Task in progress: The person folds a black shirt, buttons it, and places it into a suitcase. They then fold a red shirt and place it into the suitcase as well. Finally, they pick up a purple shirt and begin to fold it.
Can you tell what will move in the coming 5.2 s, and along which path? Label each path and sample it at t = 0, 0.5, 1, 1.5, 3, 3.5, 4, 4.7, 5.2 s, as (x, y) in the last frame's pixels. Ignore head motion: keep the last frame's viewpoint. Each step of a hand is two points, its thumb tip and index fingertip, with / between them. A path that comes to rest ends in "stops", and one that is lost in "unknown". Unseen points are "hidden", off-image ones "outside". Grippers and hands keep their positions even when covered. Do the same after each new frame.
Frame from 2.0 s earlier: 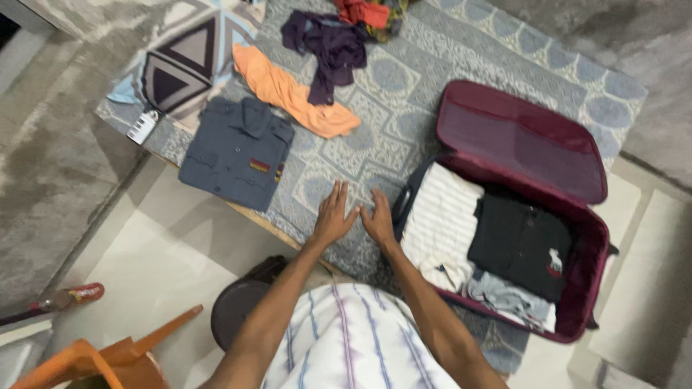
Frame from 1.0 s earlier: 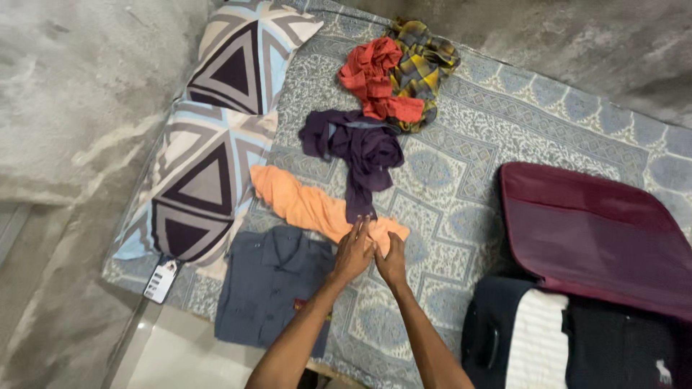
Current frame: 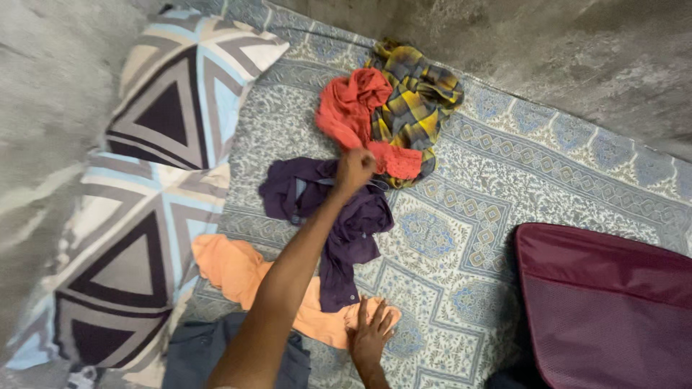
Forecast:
red shirt: (355, 117) (341, 209) (355, 325) outside outside outside outside outside outside
left hand: (374, 160)/(371, 161) outside outside outside outside outside outside outside outside
right hand: (346, 327)/(365, 296) (395, 339)/(375, 330) outside outside outside outside outside outside outside

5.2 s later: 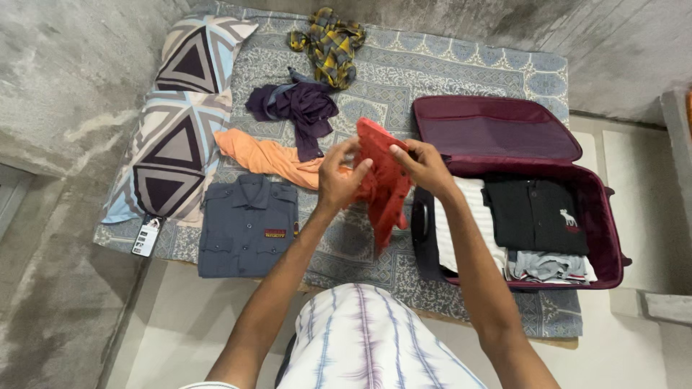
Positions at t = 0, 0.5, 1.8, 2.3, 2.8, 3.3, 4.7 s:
red shirt: (382, 178) (389, 140) (376, 221) (371, 198) (373, 195) (373, 210) (448, 292)
left hand: (369, 163)/(358, 139) (393, 84)/(386, 78) (358, 296)/(358, 287) (368, 217)/(359, 214) (369, 181)/(354, 167) (362, 231)/(341, 219) (445, 300)/(436, 285)
right hand: (394, 150)/(393, 160) (418, 84)/(420, 85) (383, 292)/(379, 288) (384, 221)/(387, 228) (389, 198)/(396, 189) (377, 229)/(393, 232) (478, 267)/(442, 264)

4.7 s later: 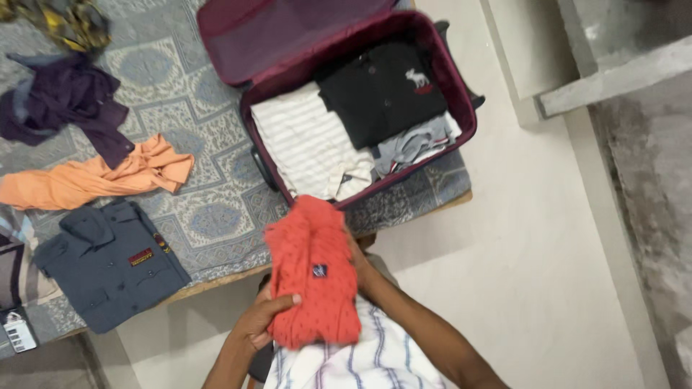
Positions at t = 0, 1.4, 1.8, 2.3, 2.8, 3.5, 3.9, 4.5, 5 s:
red shirt: (314, 270) (415, 168) (402, 144) (402, 146) (406, 146) (409, 142) (406, 145) (410, 144) (426, 152)
left hand: (297, 299)/(299, 269) (374, 163)/(377, 163) (375, 140)/(368, 146) (372, 142)/(354, 139) (398, 152)/(385, 127) (405, 147)/(395, 116) (405, 146)/(390, 123) (404, 147)/(381, 136) (397, 160)/(381, 149)
right hand: (338, 218)/(306, 231) (462, 144)/(455, 133) (437, 117)/(435, 113) (437, 113)/(450, 91) (434, 135)/(433, 108) (433, 134)/(435, 98) (425, 139)/(432, 98) (426, 130)/(435, 104) (401, 155)/(398, 135)

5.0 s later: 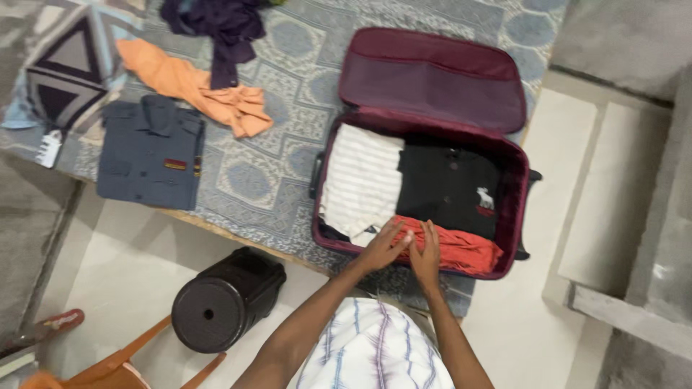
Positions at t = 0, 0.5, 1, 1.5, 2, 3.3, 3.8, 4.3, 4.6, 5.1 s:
purple shirt: (222, 24) (222, 24) (222, 24) (222, 24) (222, 24) (195, 26) (190, 26) (165, 57) (158, 67) (143, 67)
left hand: (406, 241)/(402, 223) (349, 263)/(350, 243) (298, 294)/(304, 274) (234, 257)/(245, 240) (199, 172)/(210, 167) (183, 75)/(185, 72) (155, 126)/(164, 122) (151, 181)/(148, 163) (141, 197)/(145, 184) (92, 169)/(101, 164)
right hand: (413, 240)/(423, 223) (357, 259)/(358, 247) (308, 287)/(310, 275) (249, 251)/(251, 242) (204, 179)/(215, 175) (202, 133)/(210, 138) (201, 134)/(200, 134) (161, 161)/(162, 152) (152, 182)/(143, 173) (124, 189)/(110, 183)

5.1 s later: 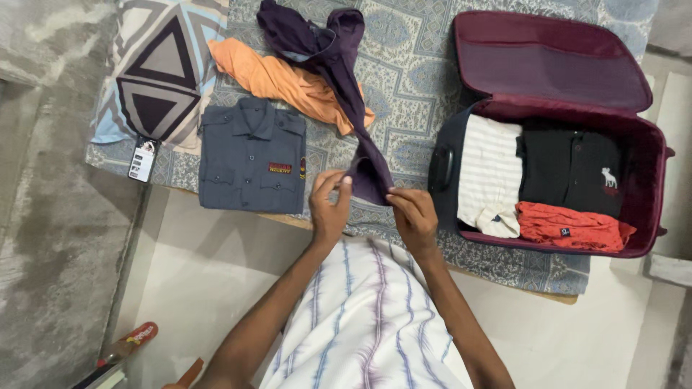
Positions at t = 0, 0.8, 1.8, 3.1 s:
purple shirt: (333, 63) (319, 47) (318, 40) (310, 45)
left hand: (347, 179)/(345, 173) (351, 182)/(350, 177) (345, 183)/(343, 177) (334, 189)/(333, 181)
right hand: (394, 201)/(394, 196) (361, 185)/(359, 180) (352, 183)/(352, 172) (345, 191)/(341, 177)

